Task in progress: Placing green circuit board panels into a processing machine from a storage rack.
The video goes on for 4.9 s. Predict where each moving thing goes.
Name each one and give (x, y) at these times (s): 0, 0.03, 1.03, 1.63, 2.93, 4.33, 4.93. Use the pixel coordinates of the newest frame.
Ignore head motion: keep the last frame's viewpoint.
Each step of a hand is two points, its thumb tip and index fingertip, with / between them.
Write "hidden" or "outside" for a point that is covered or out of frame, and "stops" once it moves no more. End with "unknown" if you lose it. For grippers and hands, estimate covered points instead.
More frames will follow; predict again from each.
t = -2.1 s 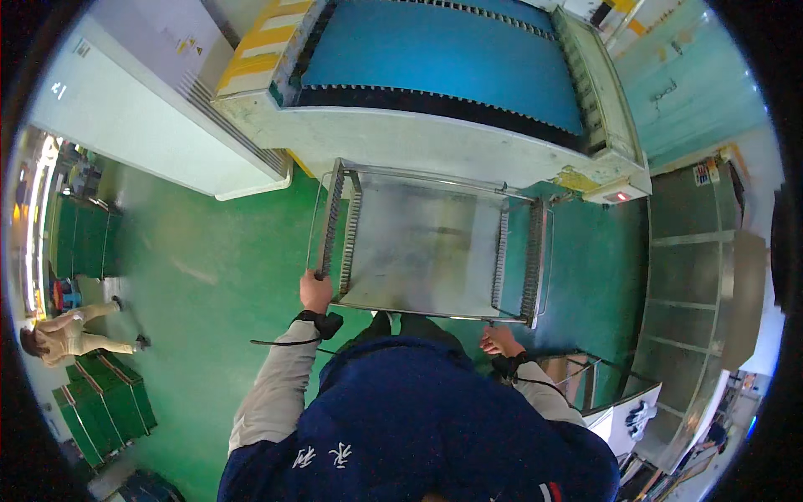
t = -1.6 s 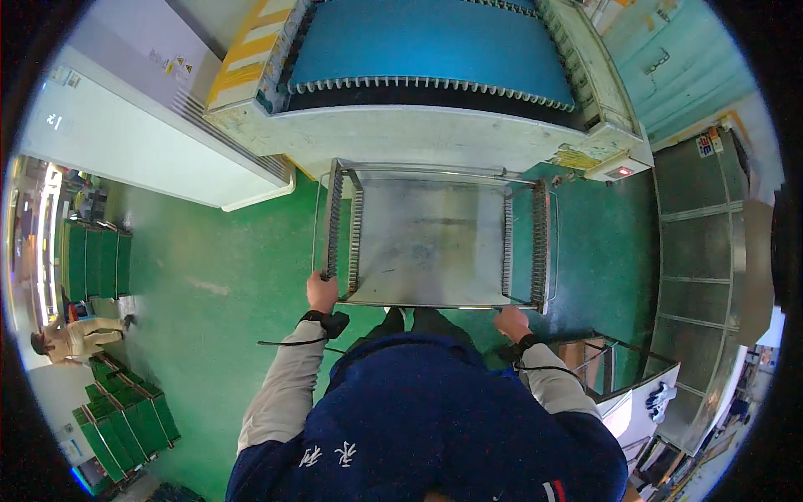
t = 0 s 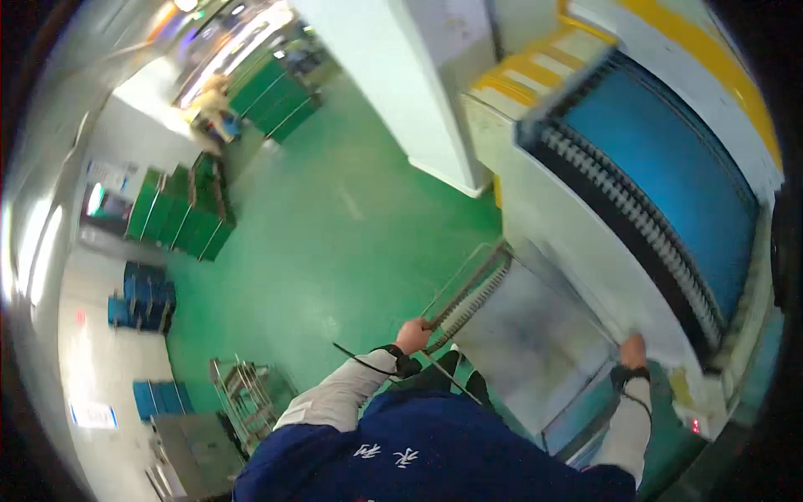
empty metal slotted rack: (533, 345) (530, 340) (528, 343) (518, 339) (308, 374) outside outside
left hand: (424, 335)/(420, 332) (425, 334)/(421, 331) (442, 326)/(430, 307) (441, 321)/(435, 312) (293, 445)/(297, 451) outside outside
right hand: (615, 320)/(619, 318) (617, 323)/(619, 320) (621, 332)/(624, 331) (593, 359)/(598, 360) (338, 302)/(346, 296) (234, 500)/(233, 493) (303, 442)/(305, 437)

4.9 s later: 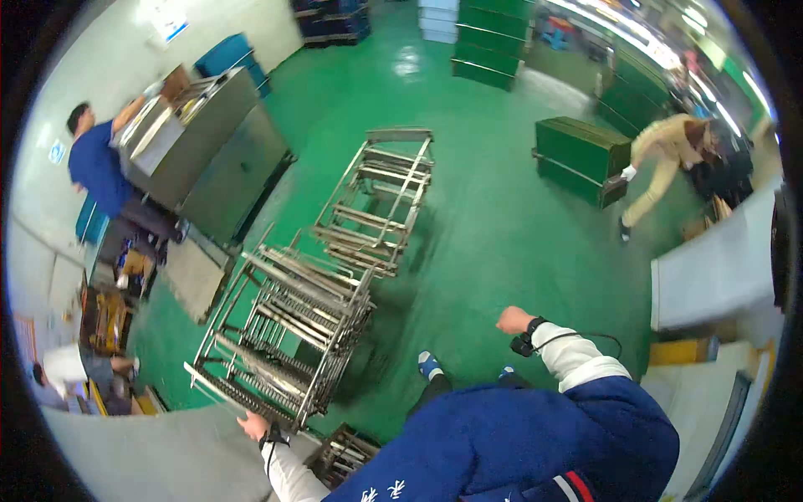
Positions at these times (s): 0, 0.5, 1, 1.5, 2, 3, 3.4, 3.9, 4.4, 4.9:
metal rack full of green panels: (581, 159) (581, 159) (581, 159) (581, 159) (605, 282) (665, 340) (682, 396) (679, 448) (670, 446) (664, 442)
left hand: (244, 405)/(232, 411) (308, 348)/(302, 348) (500, 328)/(495, 332) (582, 342)/(574, 337) (576, 345)/(574, 331) (629, 407)/(626, 406) (641, 456)/(643, 451) outside (627, 460)/(624, 460) (662, 398)/(655, 398)
right hand: (499, 333)/(506, 331) (546, 385)/(545, 389) (569, 443)/(565, 447) (579, 437)/(575, 436) (554, 449)/(547, 451) (637, 405)/(630, 404) (655, 448)/(649, 445) (635, 495)/(630, 492) outside/(614, 499) outside

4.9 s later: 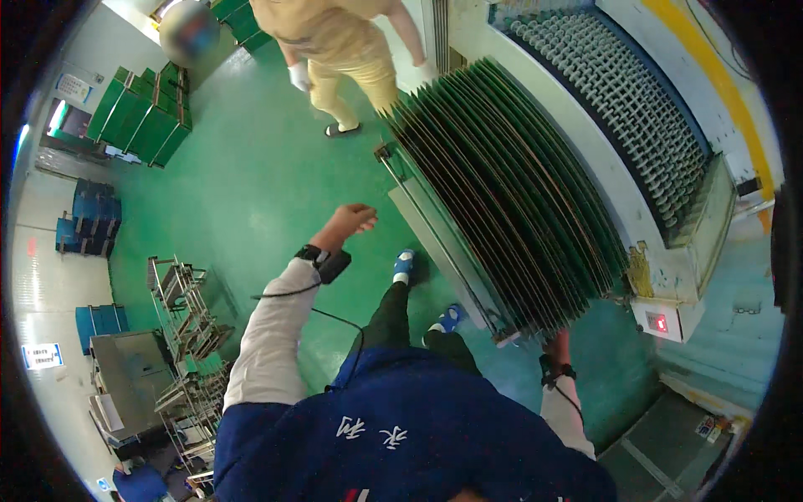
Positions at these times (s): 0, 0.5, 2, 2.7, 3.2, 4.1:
metal rack full of green panels: (504, 207) (494, 205) (488, 218) (499, 207) (499, 207) (495, 201)
left hand: (372, 209)/(375, 214) (383, 133)/(387, 149) (385, 161)/(386, 168) (368, 150)/(368, 147) (369, 156)/(368, 149) (381, 169)/(379, 162)
right hand: (556, 327)/(553, 322) (524, 360)/(525, 356) (552, 362)/(541, 358) (616, 335)/(611, 331) (504, 291)/(508, 278) (453, 267)/(465, 264)

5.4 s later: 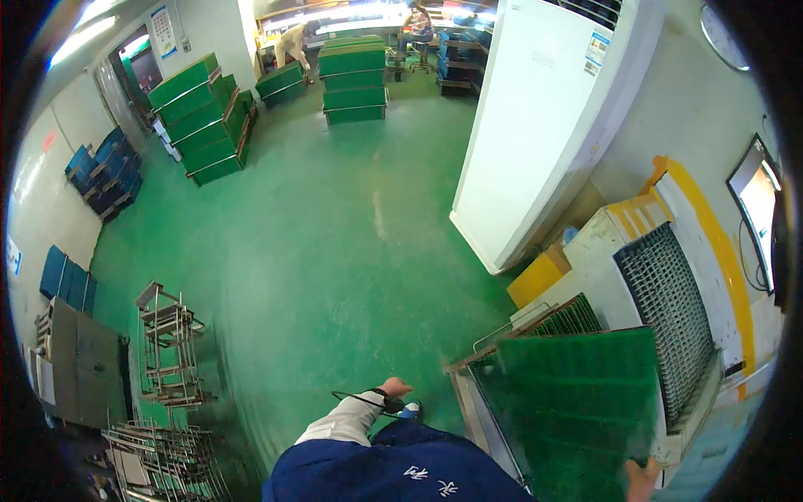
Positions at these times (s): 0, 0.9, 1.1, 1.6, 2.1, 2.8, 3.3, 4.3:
green circuit board panel: (571, 408) (700, 370) (706, 363) (714, 338) (717, 332) (716, 320) (724, 330) (724, 330)
left hand: (414, 388)/(404, 395) (400, 380)/(398, 383) (397, 384)/(395, 387) (392, 392)/(388, 393) (404, 393)/(399, 393) (405, 404)/(401, 405) (408, 398)/(404, 401) (403, 414)/(396, 414)
right hand: (632, 465)/(644, 455) (659, 398)/(658, 397) (660, 379)/(658, 379) (669, 346)/(662, 343) (656, 344)/(664, 340) (664, 333)/(671, 327) (646, 343)/(648, 337) (605, 355)/(609, 364)

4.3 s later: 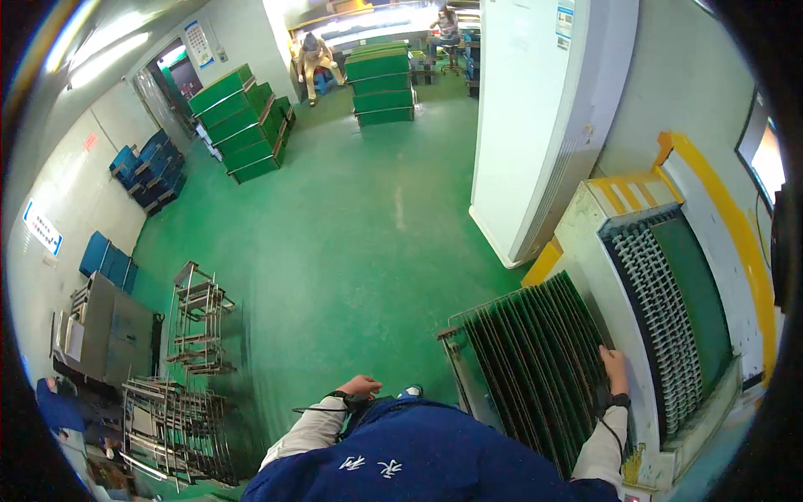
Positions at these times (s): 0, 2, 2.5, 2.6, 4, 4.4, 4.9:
green circuit board panel: hidden (665, 324) (658, 341) (658, 339) (674, 329) (676, 329) (673, 318)
right hand: (600, 347)/(605, 358) (668, 400)/(669, 397) (635, 376)/(631, 377) (634, 372)/(628, 373) (641, 356)/(633, 355) (643, 352)/(629, 349) (629, 345)/(616, 350)

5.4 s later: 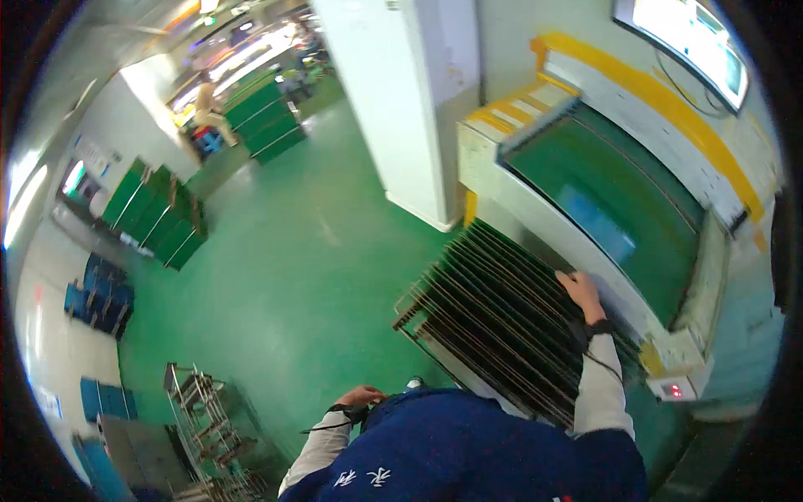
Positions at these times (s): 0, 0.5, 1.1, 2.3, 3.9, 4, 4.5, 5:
left hand: (384, 395)/(385, 397) (396, 390)/(396, 392) (391, 379)/(390, 382) (387, 387)/(388, 390) stops
right hand: (558, 275)/(572, 288) (566, 281)/(576, 281) (575, 276)/(585, 279) (571, 280)/(581, 284) stops

